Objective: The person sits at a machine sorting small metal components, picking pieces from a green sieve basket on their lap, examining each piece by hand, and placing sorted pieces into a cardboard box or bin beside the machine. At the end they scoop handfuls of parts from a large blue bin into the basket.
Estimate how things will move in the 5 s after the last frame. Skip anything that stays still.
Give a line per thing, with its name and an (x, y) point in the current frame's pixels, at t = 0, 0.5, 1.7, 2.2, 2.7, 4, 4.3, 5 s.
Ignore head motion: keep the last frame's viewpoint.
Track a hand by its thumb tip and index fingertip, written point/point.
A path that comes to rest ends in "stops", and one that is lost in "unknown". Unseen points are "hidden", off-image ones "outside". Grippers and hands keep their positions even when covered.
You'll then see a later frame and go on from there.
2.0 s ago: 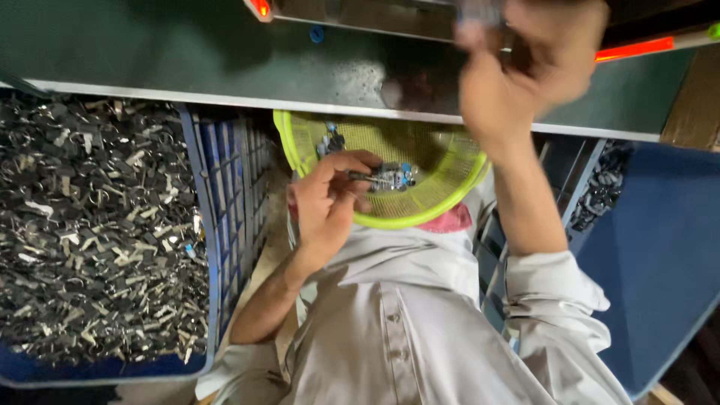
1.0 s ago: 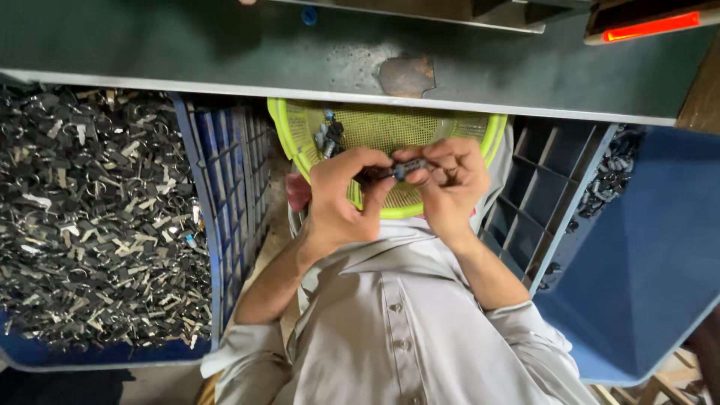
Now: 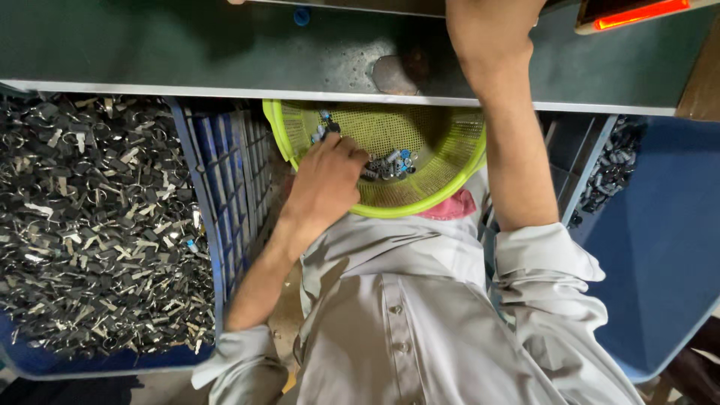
left hand: (353, 177)/(361, 162) (337, 153)/(346, 138) (383, 182)/(383, 171) (330, 184)/(358, 186) (320, 189)/(351, 188) (342, 156)/(337, 138) (335, 154)/(338, 149) (384, 163)/(381, 147)

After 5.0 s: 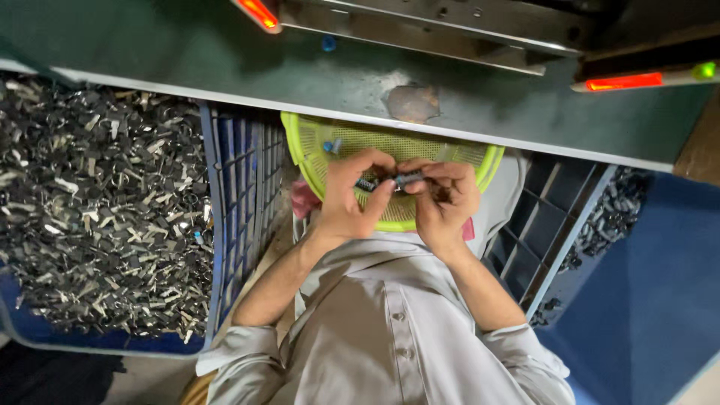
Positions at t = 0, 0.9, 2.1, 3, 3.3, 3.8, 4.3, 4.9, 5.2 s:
small metal lock cylinder: (407, 179) outside outside hidden hidden hidden hidden hidden hidden
small metal lock cylinder: hidden hidden (417, 146) outside outside outside hidden hidden hidden
small metal lock cylinder: hidden hidden hidden hidden hidden hidden (384, 171) (360, 177) (339, 162)
left hand: (389, 186)/(389, 171) (361, 176)/(374, 193) (370, 193)/(367, 186) (375, 138)/(372, 122) (396, 113)/(398, 106) (383, 178)/(395, 157) (376, 181)/(389, 152) (343, 181)/(343, 171) (309, 158)/(308, 162)
right hand: (419, 181)/(433, 174) outside (411, 155)/(433, 149) (425, 152)/(412, 136) (384, 234)/(399, 218) (417, 231)/(431, 224) (401, 187)/(404, 161) (370, 185)/(377, 172) (368, 181)/(374, 173)

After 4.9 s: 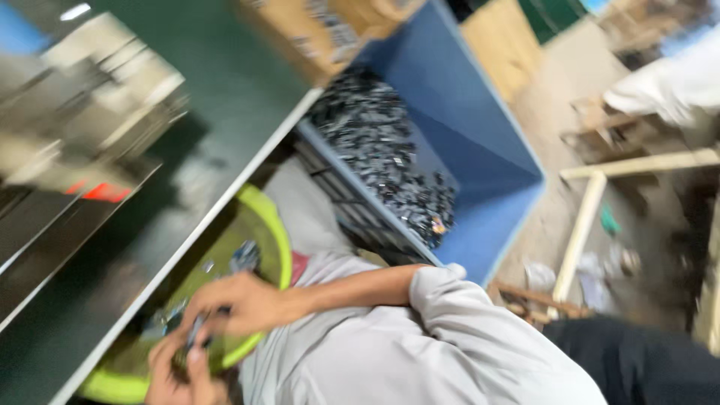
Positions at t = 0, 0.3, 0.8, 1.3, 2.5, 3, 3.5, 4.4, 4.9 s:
small metal lock cylinder: hidden hidden hidden hidden (200, 308) (40, 246) hidden hidden hidden
small metal lock cylinder: hidden hidden hidden hidden hidden hidden (173, 299) (206, 280) (78, 231)
black-headed keys: hidden hidden hidden hidden hidden hidden hidden (197, 385) (182, 354)
left hand: (196, 345)/(189, 338) (179, 349)/(185, 350) (183, 325)/(202, 309) (174, 363)/(179, 350) (190, 333)/(178, 336) (193, 353)/(184, 340) (176, 313)/(168, 303) (186, 379)/(171, 379) (174, 354)/(164, 357)
right hand: (201, 330)/(193, 317) (199, 329)/(195, 319) (80, 318)/(49, 312) (22, 289)/outside (216, 307)/(214, 281) (60, 242)/(42, 247) (61, 234)/(43, 239) (200, 279)/(206, 264) (96, 227)/(97, 220)

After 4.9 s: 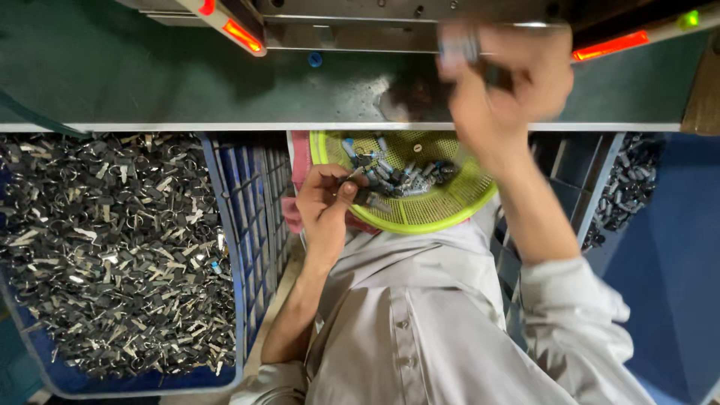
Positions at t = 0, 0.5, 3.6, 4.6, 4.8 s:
small metal lock cylinder: hidden hidden hidden (367, 186) (381, 180)
left hand: (355, 184)/(346, 177) (353, 180)/(344, 172) (352, 193)/(349, 206) (356, 195)/(352, 188) (367, 196)/(368, 190)
right hand: (465, 58)/(485, 56) (466, 79)/(450, 75) (355, 84)/(353, 57) (373, 197)/(378, 176) (380, 184)/(394, 168)

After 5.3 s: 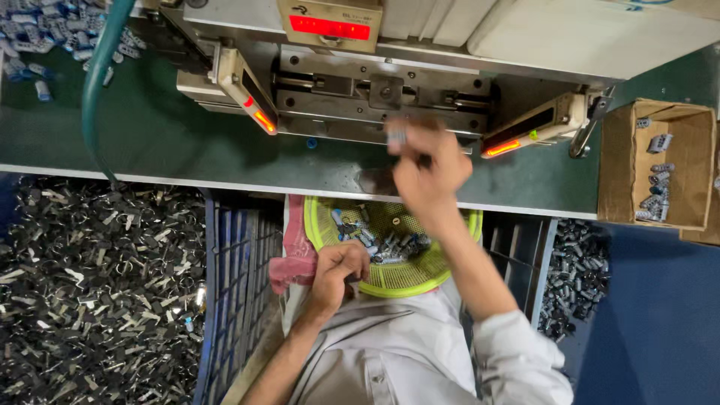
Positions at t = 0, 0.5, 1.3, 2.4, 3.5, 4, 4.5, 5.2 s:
small metal lock cylinder: hidden hidden hidden (377, 221) (406, 236) hidden hidden hidden
left hand: (357, 249)/(358, 269) (342, 252)/(337, 242) (338, 267)/(342, 256) (372, 226)/(374, 213) (376, 255)/(372, 254) (342, 252)/(347, 258) (351, 241)/(346, 236) (330, 240)/(328, 229)
right hand: (408, 142)/(410, 137) (404, 160)/(403, 157) (370, 246)/(384, 235) unknown

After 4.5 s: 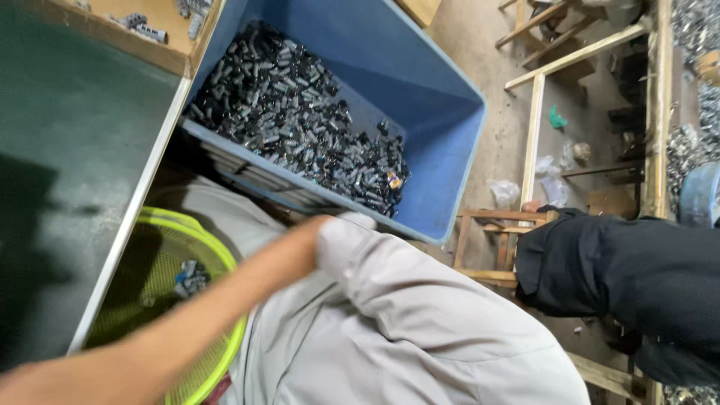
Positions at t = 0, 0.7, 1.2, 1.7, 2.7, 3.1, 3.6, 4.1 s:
small metal lock cylinder: hidden hidden hidden hidden (153, 346) (150, 345) outside outside
left hand: (168, 339)/(159, 345) (164, 359)/(146, 361) (175, 362)/(151, 360) (193, 361)/(168, 350) (161, 355)/(147, 367) (154, 366)/(146, 372) (141, 381)/(147, 376) outside/(139, 404)
right hand: outside outside outside outside (180, 312)/(165, 318) (169, 316)/(156, 297) outside outside

